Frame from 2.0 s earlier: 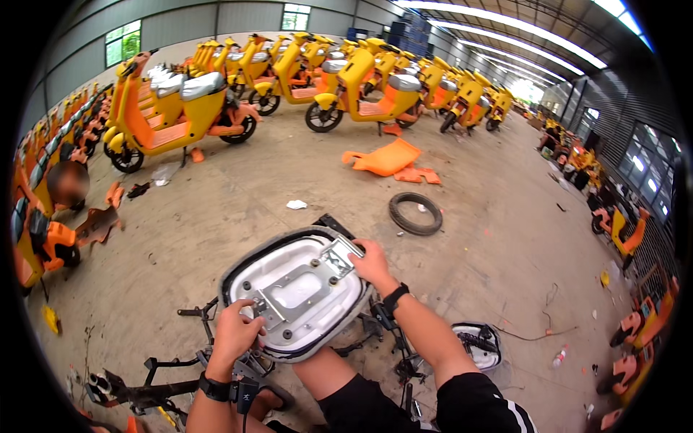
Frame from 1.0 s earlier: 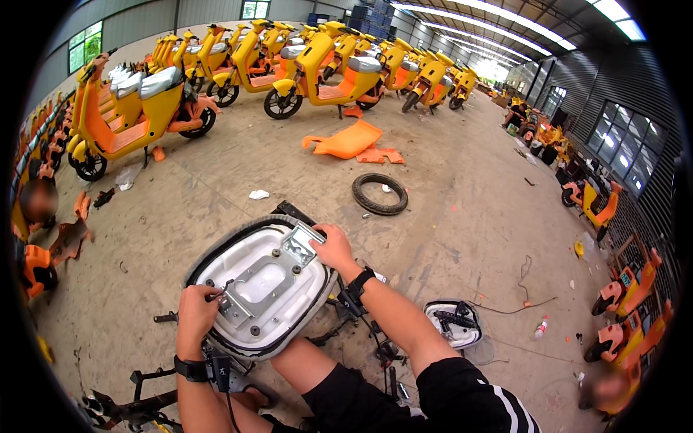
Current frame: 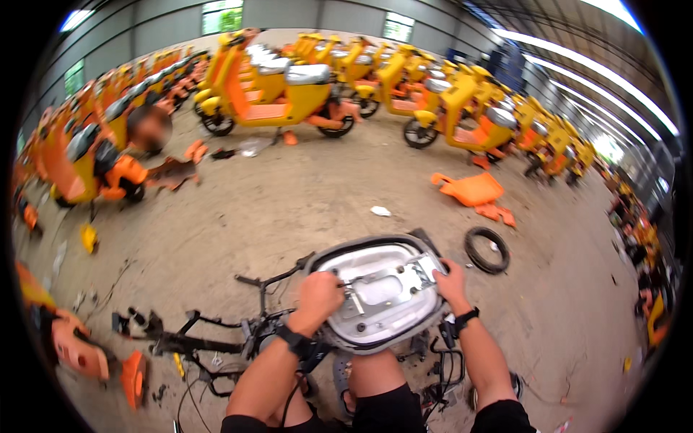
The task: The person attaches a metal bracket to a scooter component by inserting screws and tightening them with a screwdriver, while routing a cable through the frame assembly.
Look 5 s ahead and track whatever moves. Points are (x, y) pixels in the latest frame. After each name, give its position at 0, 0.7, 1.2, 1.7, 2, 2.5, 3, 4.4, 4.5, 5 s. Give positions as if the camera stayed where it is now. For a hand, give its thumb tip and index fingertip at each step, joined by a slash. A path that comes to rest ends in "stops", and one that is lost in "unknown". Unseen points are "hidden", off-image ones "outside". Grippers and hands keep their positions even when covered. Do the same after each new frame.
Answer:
scooter seat with white underside and metal bracket: (377, 292) (382, 288) (376, 292) (378, 292) (376, 289) (375, 290) (382, 279) (391, 279) stops
left hand: (341, 290)/(340, 287) (345, 286)/(344, 284) (319, 279)/(303, 277) (314, 288)/(300, 295) (312, 283)/(303, 288) (306, 279)/(297, 284) (308, 276)/(298, 282) (345, 277)/(336, 276) (345, 277)/(334, 276) (345, 277)/(325, 280)
right hand: (435, 271)/(442, 261) (440, 270)/(444, 260) (436, 270)/(443, 257) (436, 271)/(441, 259) (436, 272)/(439, 260) (437, 271)/(435, 260) (445, 257)/(442, 246) (447, 257)/(452, 236) stops

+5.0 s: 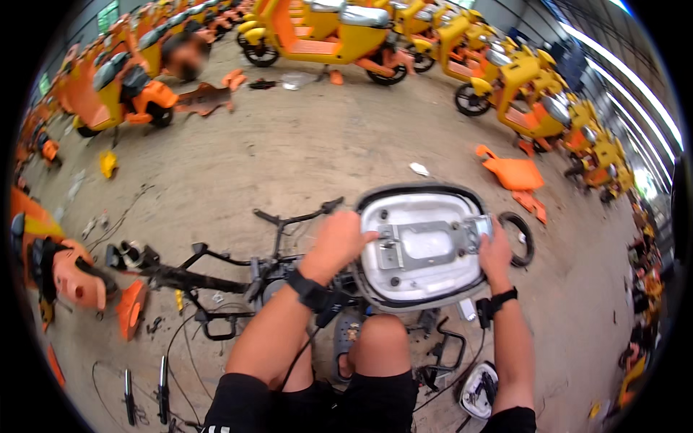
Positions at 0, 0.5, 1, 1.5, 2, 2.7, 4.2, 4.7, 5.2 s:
small metal wrench: hidden hidden (367, 246) (372, 241) (376, 243) (377, 244) (361, 240) (356, 234) (366, 227)
left hand: (378, 236)/(354, 234) (393, 260)/(385, 263) (376, 254)/(371, 256) (373, 253)/(368, 253) (375, 253)/(370, 253) (378, 259)/(369, 253) (365, 246)/(360, 245) (363, 237)/(359, 233) (366, 234)/(363, 226)
right hand: (485, 236)/(496, 216) (495, 241)/(502, 221) (459, 332)/(449, 328) outside outside outside/(403, 427) (417, 390)/(416, 390) (400, 418)/(396, 421) (406, 392)/(405, 389)

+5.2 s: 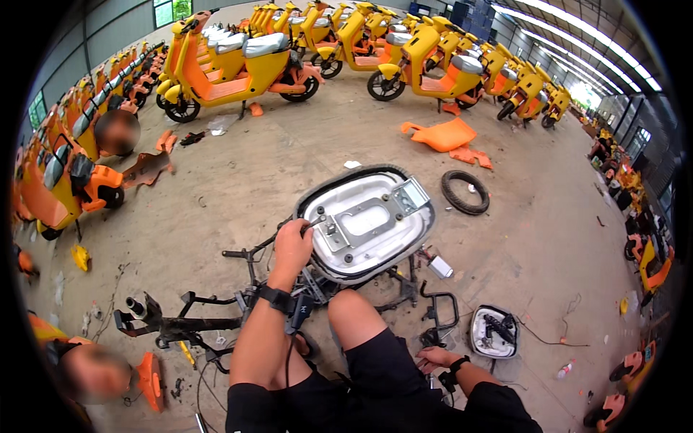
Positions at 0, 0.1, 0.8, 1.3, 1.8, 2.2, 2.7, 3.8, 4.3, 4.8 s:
small metal wrench: (311, 224) (317, 222) (318, 227) hidden hidden hidden hidden (328, 234) (310, 223) (317, 226)
left hand: (313, 229)/(308, 224) (315, 228)/(311, 222) (320, 228)/(316, 227) (321, 229)/(316, 231) (319, 228)/(308, 229) (320, 231)/(305, 231) (318, 231)/(305, 233) (331, 238)/(329, 238) (316, 223)/(310, 226) (320, 226)/(307, 232)
right hand: (419, 357)/(418, 356) (418, 362)/(414, 360) (436, 253)/(441, 238) (620, 335)/(623, 333) (537, 201)/(537, 191) (416, 197)/(422, 179) (415, 196)/(421, 181) (422, 194)/(429, 181) stops

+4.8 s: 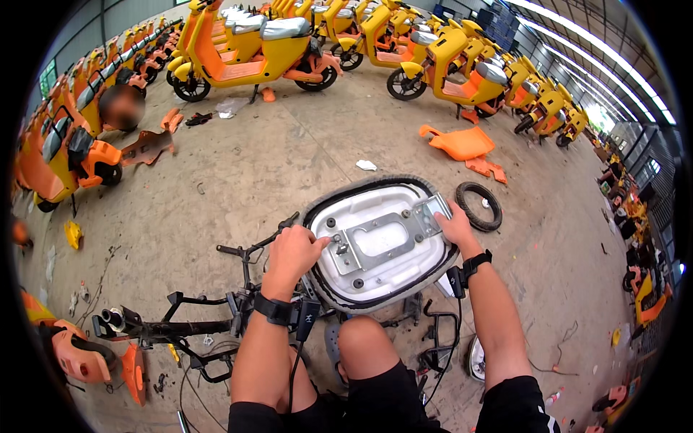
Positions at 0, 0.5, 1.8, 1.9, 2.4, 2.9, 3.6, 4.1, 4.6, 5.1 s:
left hand: (326, 241)/(310, 246) (330, 249)/(314, 263) (321, 241)/(319, 233) (324, 244)/(324, 234) (331, 243)/(331, 235) (329, 244)/(329, 234) (323, 258)/(318, 252) (312, 245)/(308, 249) (322, 248)/(317, 245) (327, 245)/(312, 245)

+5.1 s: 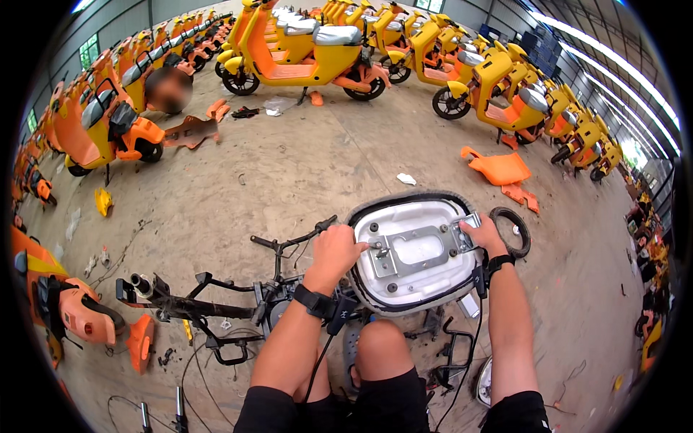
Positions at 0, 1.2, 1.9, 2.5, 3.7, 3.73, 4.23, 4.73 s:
small metal wrench: (368, 246) (369, 253) (365, 253) (381, 236) (379, 259) (380, 258) (366, 239) (371, 249)
left hand: (365, 247)/(351, 246) (365, 259)/(359, 263) (369, 254)/(369, 260) (374, 241)/(370, 243) (383, 267)/(376, 257) (383, 266)/(377, 258) (361, 242)/(357, 241) (370, 245)/(349, 249)
right hand: (461, 225)/(471, 221) (468, 249)/(484, 230) (473, 252)/(486, 233) (479, 252)/(492, 234) stops

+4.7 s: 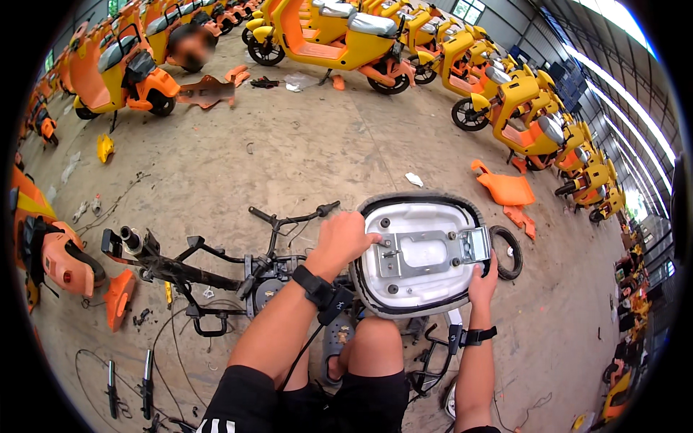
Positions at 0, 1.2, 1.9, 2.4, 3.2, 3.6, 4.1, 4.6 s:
small metal wrench: (379, 241) (379, 246) (375, 243) (376, 247) (387, 225) (402, 247) (400, 247) (401, 235)
left hand: (379, 237)/(356, 238) (381, 245)/(362, 243) (372, 241)/(360, 244) (369, 248)/(354, 254) (378, 243)/(377, 238) (388, 252)/(392, 245) (383, 247)/(386, 243) (382, 233)/(386, 232)

